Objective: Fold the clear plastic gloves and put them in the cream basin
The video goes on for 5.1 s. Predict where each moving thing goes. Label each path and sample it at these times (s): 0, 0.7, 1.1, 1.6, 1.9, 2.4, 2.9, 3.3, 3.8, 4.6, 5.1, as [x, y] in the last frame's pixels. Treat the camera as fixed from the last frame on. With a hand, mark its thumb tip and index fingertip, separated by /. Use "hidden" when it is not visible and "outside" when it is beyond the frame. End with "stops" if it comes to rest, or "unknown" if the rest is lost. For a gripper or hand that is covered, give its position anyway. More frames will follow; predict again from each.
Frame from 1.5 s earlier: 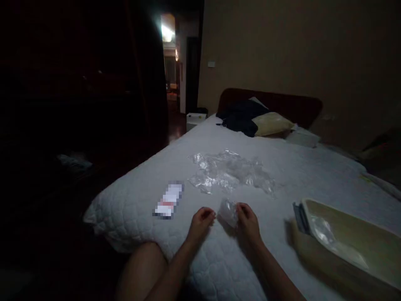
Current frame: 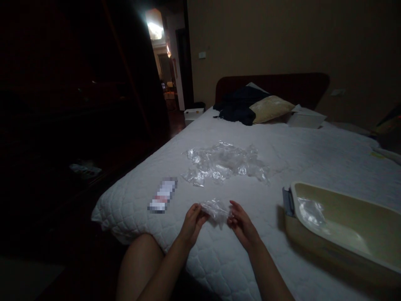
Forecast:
clear plastic glove: [217, 212] [217, 217] [217, 221] [219, 229] [219, 228] [218, 221] [214, 228] [214, 223] [215, 218] [218, 220] [221, 222]
left hand: [201, 206]/[202, 208] [206, 220]/[205, 214] [205, 215]/[207, 213] [212, 217]/[210, 216] [210, 213]/[208, 214] [199, 206]/[199, 207] [197, 204]/[196, 207] [197, 204]/[195, 207] [201, 207]/[198, 199] [208, 212]/[208, 209] [205, 210]/[205, 206]
right hand: [233, 210]/[233, 202] [239, 207]/[228, 208] [234, 207]/[226, 208] [223, 216]/[222, 214] [225, 215]/[225, 215] [235, 209]/[236, 210] [231, 211]/[232, 213] [241, 207]/[237, 203] [228, 213]/[228, 207] [229, 214]/[230, 204] [235, 209]/[236, 209]

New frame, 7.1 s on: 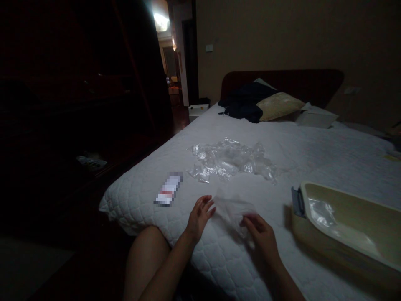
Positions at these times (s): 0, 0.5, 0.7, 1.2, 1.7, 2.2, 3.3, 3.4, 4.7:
clear plastic glove: [235, 217] [242, 241] [243, 245] [242, 244] [241, 242] [235, 238] [236, 228] stops
left hand: [201, 200]/[206, 197] [200, 199]/[215, 205] [205, 201]/[217, 206] [220, 216]/[220, 213] [218, 218]/[216, 220] [213, 212]/[212, 210] [216, 203]/[218, 196] [220, 200]/[223, 195] [215, 196]/[215, 193]
right hand: [243, 218]/[243, 218] [247, 214]/[244, 212] [240, 212]/[239, 209] [248, 210]/[247, 209] [253, 208]/[252, 206] [251, 204]/[250, 199] [257, 194]/[256, 191] [254, 192]/[253, 189] [250, 199]/[251, 191]

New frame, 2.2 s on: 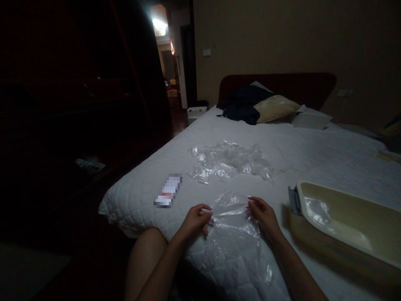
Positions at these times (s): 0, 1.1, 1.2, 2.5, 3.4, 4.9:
clear plastic glove: [235, 237] [236, 228] [237, 229] [236, 228] [240, 228] [237, 232]
left hand: [213, 212]/[212, 210] [216, 203]/[217, 197] [220, 201]/[223, 196] [214, 197]/[215, 194] [197, 206]/[197, 207] [210, 213]/[213, 214]
right hand: [249, 203]/[248, 200] [255, 194]/[255, 191] [253, 192]/[251, 189] [249, 199]/[250, 191] [207, 226]/[206, 226] [227, 213]/[227, 214]

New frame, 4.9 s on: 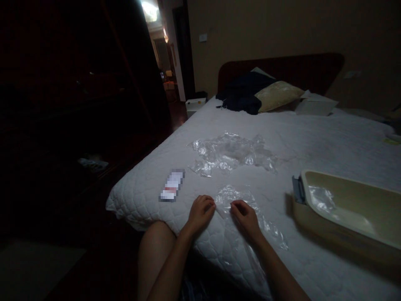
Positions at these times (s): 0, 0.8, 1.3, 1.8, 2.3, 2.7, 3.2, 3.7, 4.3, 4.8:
clear plastic glove: [241, 222] [240, 225] [240, 226] [241, 226] [244, 227] [246, 226] [248, 220] [250, 222] [257, 227] [256, 231]
left hand: [215, 206]/[217, 206] [220, 206]/[217, 206] [221, 207]/[216, 203] [221, 208]/[219, 208] [221, 208]/[219, 208] [223, 210]/[224, 210] [288, 262]/[280, 257] [295, 256]/[293, 254] [253, 209]/[252, 213] [250, 213]/[247, 217]
right hand: [232, 205]/[231, 206] [233, 205]/[231, 210] [238, 206]/[235, 207] [228, 201]/[228, 198] [259, 200]/[256, 199] [282, 208]/[277, 205] [287, 208]/[280, 205] [291, 209]/[283, 206] [293, 212]/[285, 210] [267, 222]/[266, 220]

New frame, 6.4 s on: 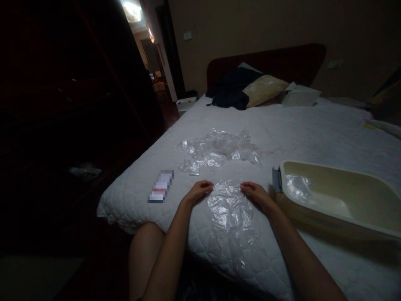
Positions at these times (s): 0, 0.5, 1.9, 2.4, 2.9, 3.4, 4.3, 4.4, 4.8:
clear plastic glove: [231, 216] [231, 218] [232, 218] [231, 223] [232, 219] [233, 220] [233, 221] [233, 222] [233, 224]
left hand: [213, 189]/[214, 186] [212, 189]/[213, 186] [210, 187]/[208, 184] [212, 181]/[217, 186] [203, 187]/[202, 188] [212, 197]/[210, 194] [212, 197]/[211, 193] [213, 197]/[211, 194] [212, 202]/[211, 196]
right hand: [242, 187]/[241, 187] [244, 189]/[244, 187] [247, 186]/[247, 183] [234, 183]/[234, 185] [250, 189]/[251, 190] [246, 197]/[247, 196] [248, 199]/[246, 195] [247, 199]/[247, 196] [248, 200]/[248, 198]

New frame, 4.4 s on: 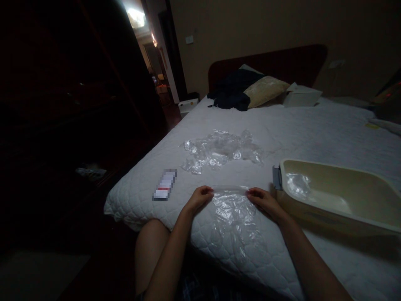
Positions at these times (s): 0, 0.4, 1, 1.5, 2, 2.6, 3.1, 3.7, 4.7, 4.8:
clear plastic glove: [234, 218] [234, 220] [233, 222] [234, 222] [226, 222] [226, 225] [233, 224] [232, 220] stops
left hand: [215, 195]/[213, 192] [214, 199]/[213, 193] [211, 197]/[213, 196] [204, 192]/[215, 190] [205, 190]/[219, 193] [206, 190]/[218, 193] [205, 192]/[210, 193] [217, 201]/[213, 200] stops
right hand: [248, 196]/[248, 193] [249, 197]/[249, 196] [252, 199]/[249, 202] [253, 200]/[249, 202] [235, 191]/[232, 188] [237, 196]/[237, 194] [256, 194]/[256, 196] [246, 200]/[250, 203] [250, 204]/[252, 203] [250, 205]/[252, 204]

